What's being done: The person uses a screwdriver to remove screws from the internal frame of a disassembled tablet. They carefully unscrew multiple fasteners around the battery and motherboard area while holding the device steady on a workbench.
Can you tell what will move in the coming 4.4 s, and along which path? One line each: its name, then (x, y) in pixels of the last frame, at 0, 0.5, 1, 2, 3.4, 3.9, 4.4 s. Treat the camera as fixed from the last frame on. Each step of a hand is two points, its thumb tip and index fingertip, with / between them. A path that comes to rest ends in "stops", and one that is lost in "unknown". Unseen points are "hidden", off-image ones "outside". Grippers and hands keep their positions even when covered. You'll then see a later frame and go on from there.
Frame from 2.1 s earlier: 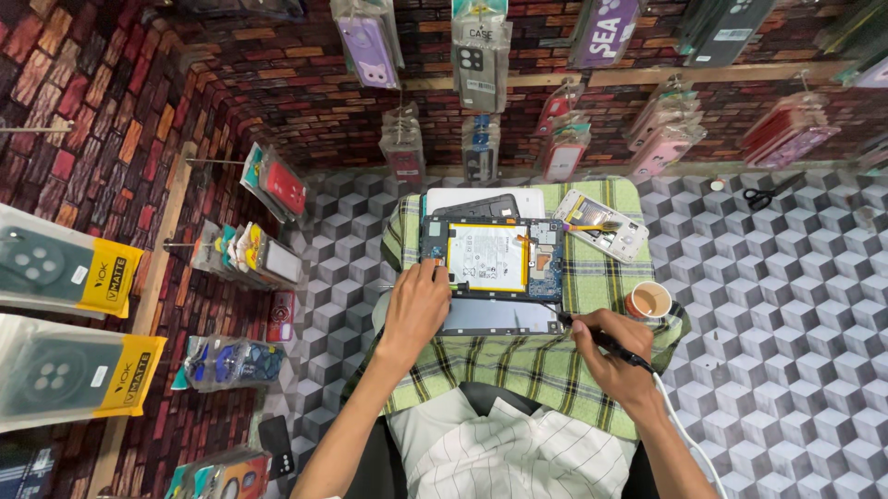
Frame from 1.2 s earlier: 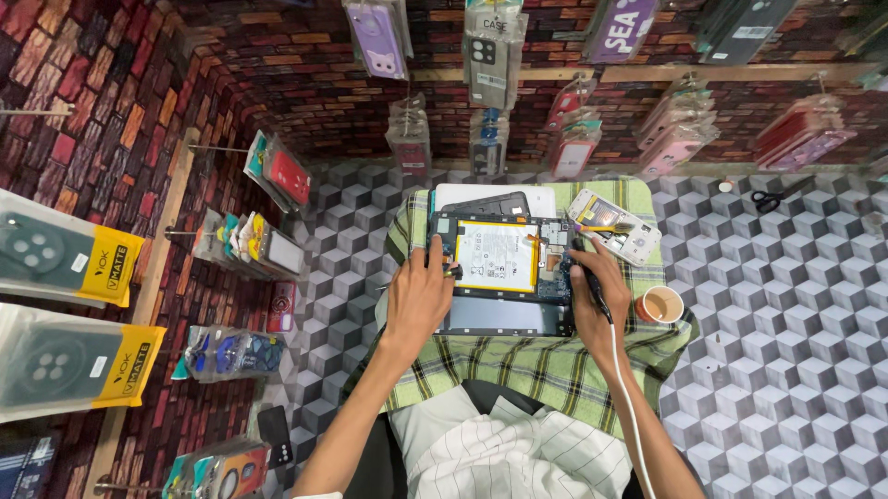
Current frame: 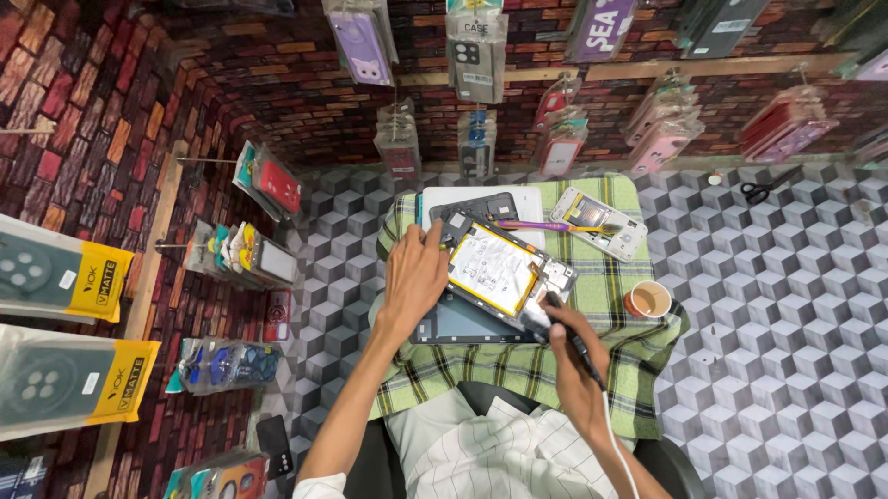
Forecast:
black pen-shaped tool with white cord: (579, 347) (536, 378) (525, 387) (599, 344) (594, 347) (593, 346) (571, 395)
left hand: (444, 252)/(436, 223) (452, 235)/(456, 209) (460, 228)/(465, 204) (422, 264)/(437, 287) (420, 307)/(437, 326) stops
right hand: (553, 328)/(546, 311) (508, 362)/(503, 348) (494, 367)/(488, 355) (567, 340)/(562, 317) (558, 336)/(550, 337) (555, 334)/(557, 341) (540, 356)/(548, 368)

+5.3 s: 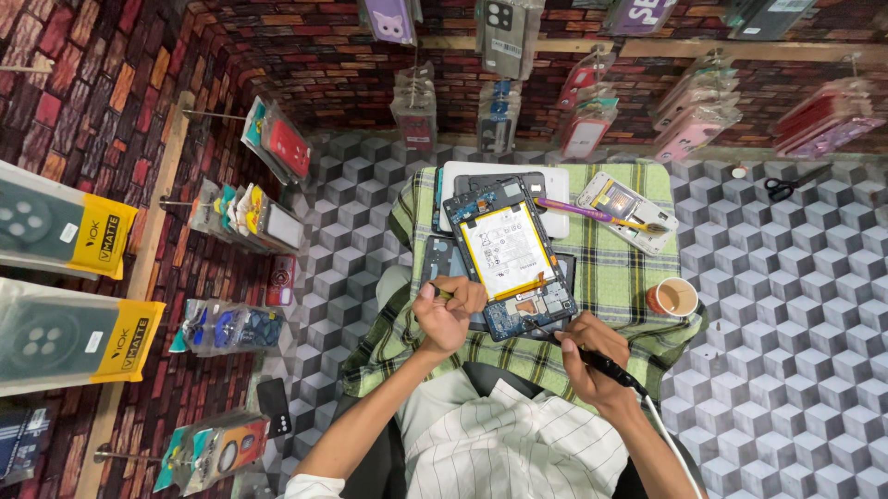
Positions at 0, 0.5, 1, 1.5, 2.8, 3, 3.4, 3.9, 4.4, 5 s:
black pen-shaped tool with white cord: (604, 363) (600, 363) (604, 352) (601, 357) (592, 365) (586, 375) (548, 402) (559, 391) (569, 385) (561, 392)
right hand: (563, 335)/(566, 342) (562, 336)/(568, 345) (568, 327)/(570, 342) (564, 332)/(567, 345) (555, 337)/(558, 340) (553, 341)/(552, 341) (534, 356)/(539, 362) (539, 355)/(537, 351) stops

